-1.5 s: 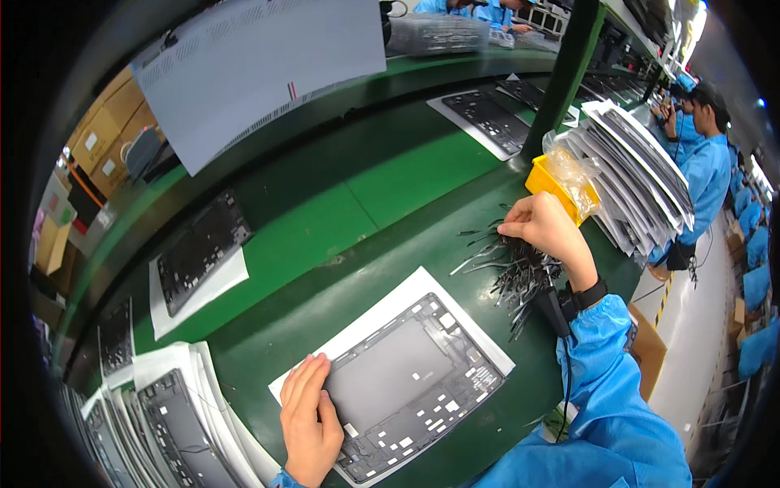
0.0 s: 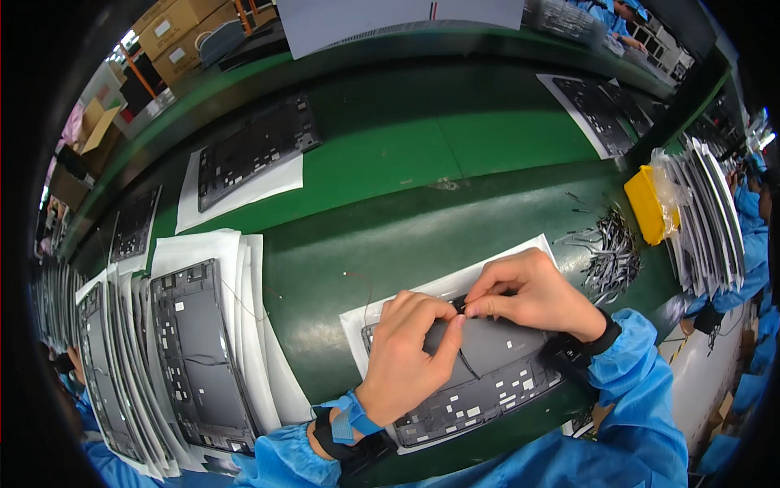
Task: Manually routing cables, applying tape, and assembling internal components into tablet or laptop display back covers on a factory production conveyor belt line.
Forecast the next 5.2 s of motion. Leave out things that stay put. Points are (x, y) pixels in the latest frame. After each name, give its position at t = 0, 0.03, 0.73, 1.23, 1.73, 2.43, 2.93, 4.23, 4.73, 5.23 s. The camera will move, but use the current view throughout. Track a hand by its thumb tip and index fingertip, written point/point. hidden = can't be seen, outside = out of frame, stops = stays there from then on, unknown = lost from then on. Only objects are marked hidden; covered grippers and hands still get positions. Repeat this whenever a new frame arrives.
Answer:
thin black flex cable: (462, 346) (463, 347) (468, 317) (482, 331) (473, 334) (478, 333) (483, 337) stops
left hand: (452, 322)/(454, 318) (453, 321)/(452, 318) (456, 316)/(456, 308) (462, 315)/(461, 305) (442, 314)/(450, 298) (451, 323)/(461, 303) (460, 338)/(471, 308) (463, 307)/(460, 307) stops
right hand: (475, 310)/(469, 303) (475, 308)/(469, 302) (484, 310)/(481, 300) (488, 305)/(491, 299) (495, 303)/(503, 301) stops

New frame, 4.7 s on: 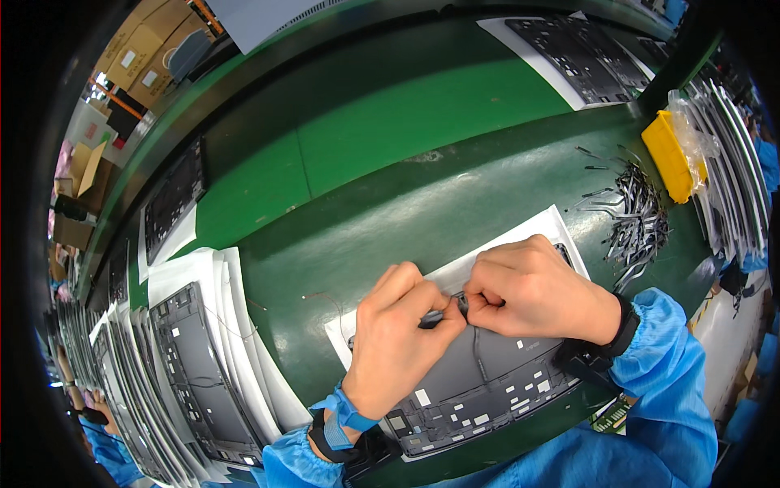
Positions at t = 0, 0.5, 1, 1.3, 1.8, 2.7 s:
dark gray tablet back cover with white liner sheet: (475, 359) (475, 359) (467, 351) (492, 361) (472, 344) (302, 99)
thin black flex cable: (474, 337) (473, 341) (468, 345) (468, 345) (432, 321) hidden
left hand: (448, 307)/(438, 310) (449, 309)/(440, 310) (395, 421)/(375, 398) (354, 400)/(334, 365) (307, 293)/(311, 290) (255, 88)/(241, 84)
right hand: (479, 299)/(495, 294) (478, 299)/(494, 295) (526, 284)/(536, 288) (519, 284)/(528, 287) (492, 260)/(498, 265) (493, 311)/(506, 305)

